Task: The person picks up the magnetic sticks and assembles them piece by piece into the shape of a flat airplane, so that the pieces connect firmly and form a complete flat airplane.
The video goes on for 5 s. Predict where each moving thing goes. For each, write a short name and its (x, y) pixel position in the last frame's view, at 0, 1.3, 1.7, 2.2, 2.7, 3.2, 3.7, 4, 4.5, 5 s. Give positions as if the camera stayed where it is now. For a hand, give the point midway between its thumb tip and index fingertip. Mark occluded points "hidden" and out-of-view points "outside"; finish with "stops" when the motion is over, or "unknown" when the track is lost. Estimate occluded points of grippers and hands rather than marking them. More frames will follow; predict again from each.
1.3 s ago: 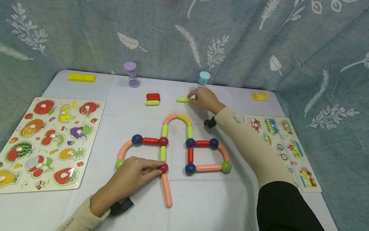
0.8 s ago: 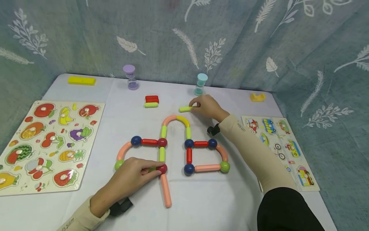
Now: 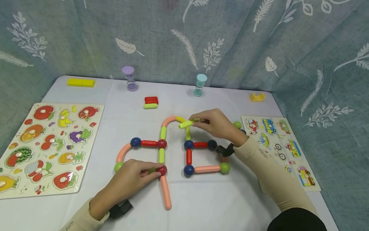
long lime green magnetic stick: (190, 123) (181, 191) (181, 191) (184, 192) stops
green magnetic ball: hidden (245, 143) (245, 143) (245, 143) (245, 143) (245, 143) (245, 142) (244, 142) (245, 143) (222, 160)
left hand: (156, 171) (157, 171) (157, 171) (157, 170) (157, 170) (158, 171) (163, 190) (164, 192) stops
right hand: (184, 123) (177, 189) (176, 190) (175, 201) (175, 203) (174, 201) (233, 139) (239, 139) (236, 142) (212, 162)

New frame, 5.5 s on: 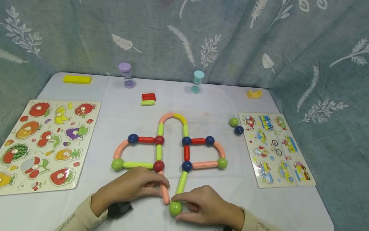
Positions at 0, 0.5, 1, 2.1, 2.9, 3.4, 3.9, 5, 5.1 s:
long lime green magnetic stick: (181, 186) (181, 186) (182, 186) (180, 183) (180, 182) (180, 182) (182, 177) (182, 173) (181, 170)
magnetic stick airplane frame: (173, 147) (173, 147) (173, 145) (173, 143) (174, 144) (174, 143) (175, 138) (175, 136) (175, 134)
green magnetic ball: (175, 208) (169, 211) (170, 207) (171, 205) (171, 205) (171, 205) (174, 199) (175, 194) (175, 190)
left hand: (159, 190) (159, 189) (159, 186) (160, 185) (154, 178) (113, 163) (120, 157) (159, 156) (159, 154)
right hand: (168, 209) (161, 212) (170, 202) (170, 192) unknown

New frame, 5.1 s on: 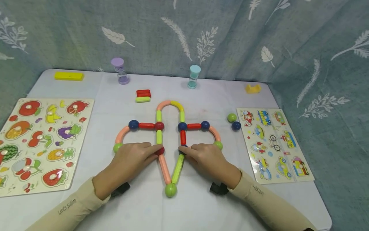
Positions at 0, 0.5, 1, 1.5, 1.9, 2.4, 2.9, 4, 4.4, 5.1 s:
long lime green magnetic stick: (178, 169) (177, 156) (177, 152) stops
magnetic stick airplane frame: (171, 132) (170, 122) stops
green magnetic ball: (171, 190) (170, 175) (171, 171) stops
short lime green magnetic stick: (142, 99) (142, 99) (142, 99) (142, 99) (142, 99) (142, 100) (141, 103) (186, 157) (184, 175) (179, 182)
left hand: (154, 153) (153, 141) (151, 137) (144, 139) (159, 167) (161, 171) stops
right hand: (175, 153) (175, 141) (176, 136) (176, 135) (158, 115) (138, 99) (135, 104) (178, 159) (176, 176) (173, 178)

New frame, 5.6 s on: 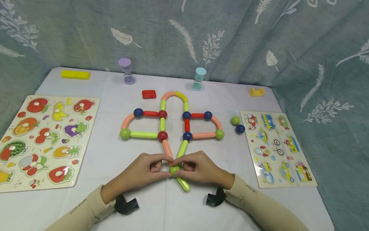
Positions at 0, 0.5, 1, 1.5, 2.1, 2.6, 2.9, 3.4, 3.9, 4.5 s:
short red magnetic stick: (149, 96) (149, 96) (149, 96) (150, 96) (149, 96) (143, 109) (149, 138) (162, 177) (166, 179) (171, 182)
left hand: (165, 168) (154, 151) (140, 105) (140, 94) (139, 97) (136, 113) (141, 141) (153, 178) (158, 183) (164, 187)

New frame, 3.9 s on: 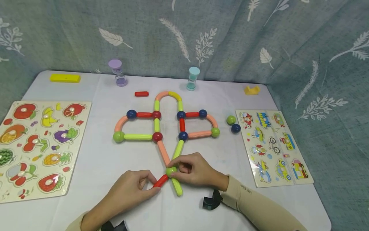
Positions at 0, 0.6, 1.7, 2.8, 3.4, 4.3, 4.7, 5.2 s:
dark blue magnetic ball: (235, 128) (235, 128) (235, 128) (235, 128) (235, 128) (236, 129) (218, 148) (192, 201)
left hand: (152, 187) (159, 191) (167, 173) stops
right hand: (163, 172) (163, 171) (181, 151) (232, 119) (228, 127) (227, 129) (211, 148) (185, 200)

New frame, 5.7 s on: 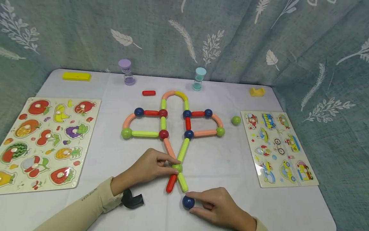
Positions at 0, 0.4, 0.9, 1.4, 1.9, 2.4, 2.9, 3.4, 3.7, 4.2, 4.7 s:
green magnetic ball: (236, 121) (236, 121) (236, 121) (236, 121) (236, 121) (237, 120) (220, 124) (185, 169) (167, 199) (165, 204) (166, 199)
right hand: (183, 202) (184, 198) (184, 196) (209, 152) (230, 119) (229, 118) (212, 126) (179, 170) (161, 198) (158, 204) (160, 198)

